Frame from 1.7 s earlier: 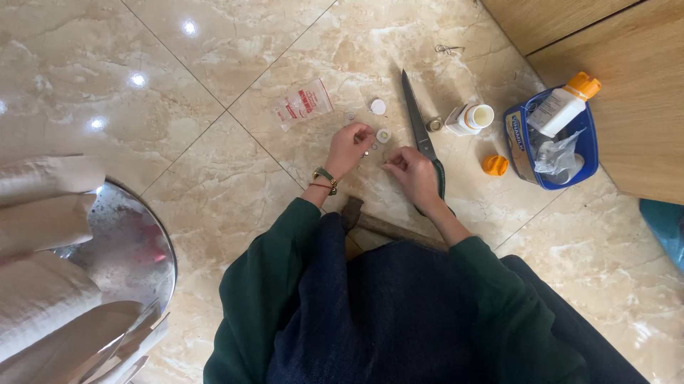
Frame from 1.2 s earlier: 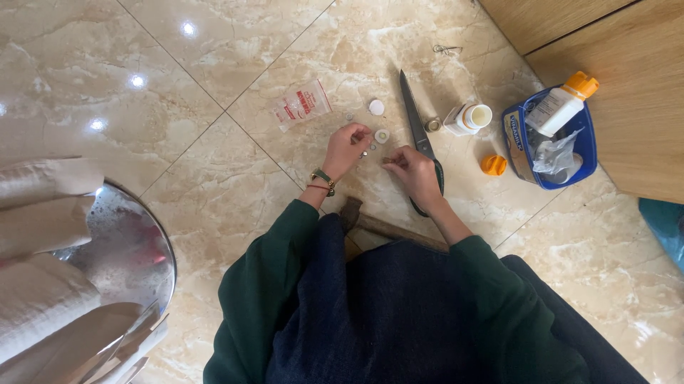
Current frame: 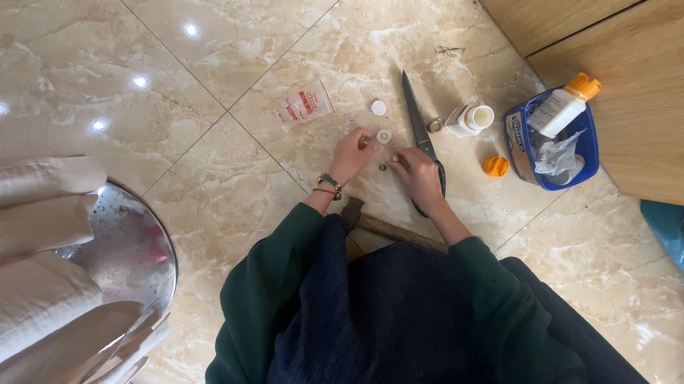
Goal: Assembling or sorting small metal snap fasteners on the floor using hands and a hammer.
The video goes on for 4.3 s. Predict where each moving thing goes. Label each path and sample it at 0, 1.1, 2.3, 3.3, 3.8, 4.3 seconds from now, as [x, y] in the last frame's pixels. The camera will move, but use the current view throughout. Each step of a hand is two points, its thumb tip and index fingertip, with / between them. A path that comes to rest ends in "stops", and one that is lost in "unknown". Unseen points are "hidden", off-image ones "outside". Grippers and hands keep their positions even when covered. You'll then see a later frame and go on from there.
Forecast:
left hand: [376, 145]/[372, 139] [376, 141]/[376, 135] [377, 142]/[378, 135] [377, 144]/[376, 134] [383, 145]/[380, 128] [351, 140]/[355, 128]
right hand: [391, 162]/[395, 151] [394, 134]/[396, 127] [382, 141]/[385, 132] [381, 139]/[382, 133] [390, 132]/[395, 129] [381, 171]/[381, 163]

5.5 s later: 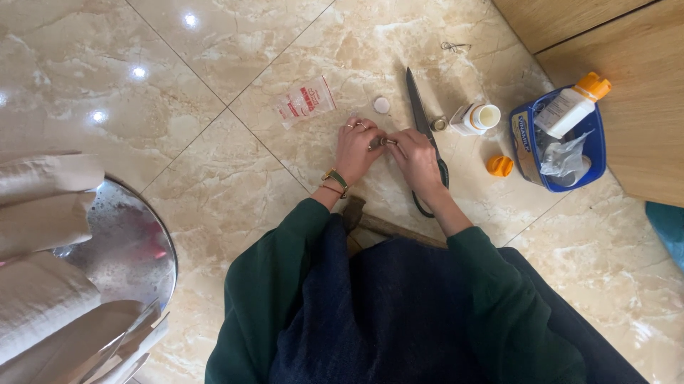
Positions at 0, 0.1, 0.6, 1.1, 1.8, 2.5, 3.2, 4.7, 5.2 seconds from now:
small brass die sleeve: [386, 141] [383, 142] [381, 144] [380, 145] [371, 157] [362, 169] [381, 148] hidden [383, 148]
left hand: [387, 147]/[385, 140] [386, 148]/[385, 139] [385, 153]/[383, 141] [383, 152]/[380, 143] [383, 154]/[377, 128] [359, 150]/[360, 133] [383, 154]/[382, 145] [386, 156]/[385, 145] [388, 155]/[385, 147]
right hand: [388, 144]/[387, 138] [387, 145]/[386, 141] [383, 147]/[383, 147] [381, 149]/[383, 142] [386, 158]/[383, 145] [360, 171]/[360, 167] [386, 147]/[384, 148] [389, 149]/[386, 149] [402, 137]/[405, 133]

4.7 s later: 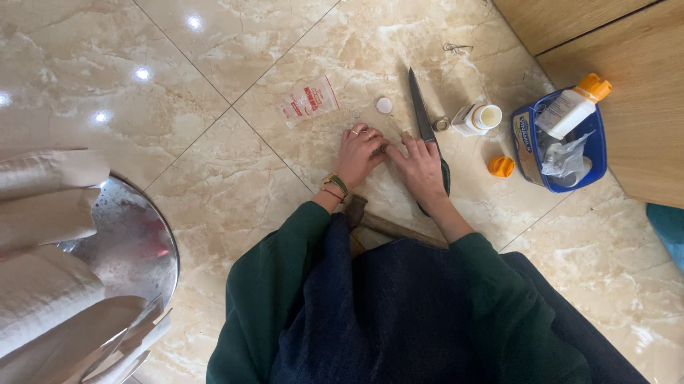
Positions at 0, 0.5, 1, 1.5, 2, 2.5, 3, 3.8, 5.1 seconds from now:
wooden-handled hammer: [389, 227] [389, 227] [389, 227] [389, 227] [384, 226] [423, 175] [413, 165] [415, 165] [389, 223]
short tan plunger peg: [405, 135] [403, 137] [391, 150] [386, 151] [384, 145] hidden hidden hidden [398, 137]
right hand: [392, 149]/[390, 150] [406, 138]/[408, 134] [390, 151]/[386, 145] [384, 152]/[386, 148] [377, 234]/[376, 212] [412, 181]/[423, 164] [402, 166]/[415, 166] [408, 164]/[416, 164] [398, 141]/[401, 134]

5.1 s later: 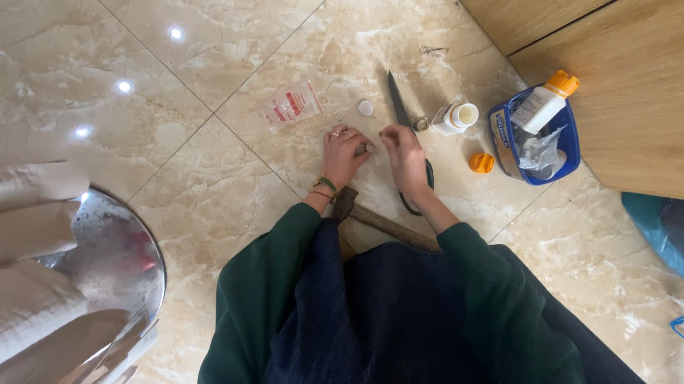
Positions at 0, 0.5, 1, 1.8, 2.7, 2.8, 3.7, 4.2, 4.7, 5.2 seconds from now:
hollow brass die cylinder: [364, 148] [366, 149] [378, 141] [374, 142] [401, 135] [403, 137] [379, 168] [378, 158] [376, 157] [372, 155]
white fabric-covered button piece: hidden hidden hidden hidden hidden hidden [367, 140] [367, 140] [367, 138] [392, 127]
left hand: [372, 155]/[370, 146] [374, 153]/[374, 144] [382, 146]/[382, 136] [358, 129]/[360, 134] [382, 133]/[385, 125] [390, 139]/[394, 130] [344, 143]/[341, 139] [337, 142]/[339, 136] [334, 137]/[337, 133] [386, 132]/[387, 122]
right hand: [383, 139]/[385, 132] [384, 150]/[386, 142] [392, 147]/[395, 133] [368, 144]/[374, 135] [410, 136]/[396, 121] [411, 137]/[396, 121] [370, 171]/[376, 160] [373, 163]/[375, 152] [368, 142]/[367, 140] [398, 128]/[392, 130]

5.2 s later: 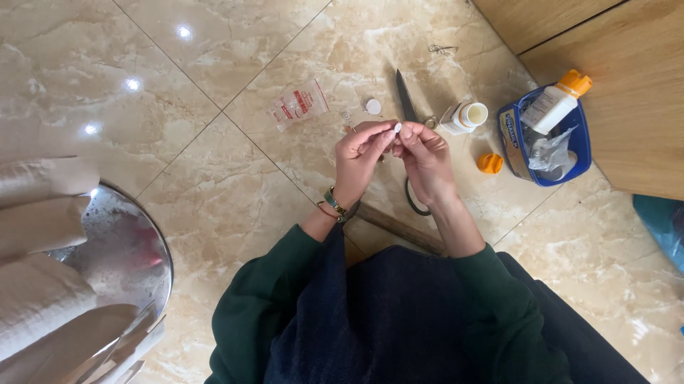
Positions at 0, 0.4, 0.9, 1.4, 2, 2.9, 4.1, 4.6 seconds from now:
white fabric-covered button piece: [398, 127] hidden hidden hidden [391, 114] [413, 125] hidden hidden
left hand: [391, 133]/[393, 122] [381, 121]/[383, 108] [326, 128]/[322, 119] [324, 135]/[323, 129] [385, 119]/[388, 115] [407, 126]/[411, 118] [333, 119]/[333, 119] [333, 136]/[329, 124]
right hand: [404, 128]/[398, 130] [405, 124]/[407, 123] [380, 89]/[372, 69] [357, 87]/[352, 90] [387, 121]/[406, 111] [421, 128]/[435, 122] [394, 145]/[395, 134] [393, 163]/[398, 130]

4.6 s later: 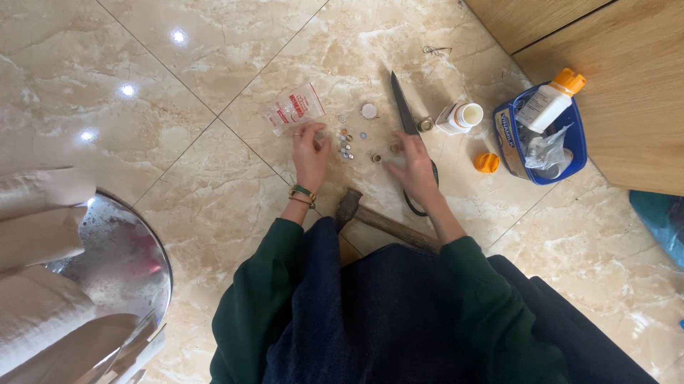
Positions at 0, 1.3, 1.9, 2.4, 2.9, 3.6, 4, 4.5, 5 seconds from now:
hollow brass die cylinder: [375, 158] [375, 158] [378, 157] [376, 155] [377, 160] [370, 141] stops
white fabric disc: hidden hidden [370, 110] [368, 108] [367, 108] [374, 137] stops
left hand: [330, 140]/[325, 128] [357, 140]/[354, 137] [380, 161]/[382, 161] [380, 160]/[382, 156] [378, 159]/[382, 155] [362, 136]/[366, 134] [369, 142]/[369, 135] [368, 140]/[370, 133] [348, 136]/[347, 126]
right hand: [390, 166]/[394, 132] [390, 147]/[392, 135] [378, 119]/[376, 108] [369, 115]/[372, 114] [372, 113]/[374, 115] [378, 141]/[378, 140] [382, 142]/[379, 139] [387, 142]/[382, 137] [388, 140]/[384, 135]

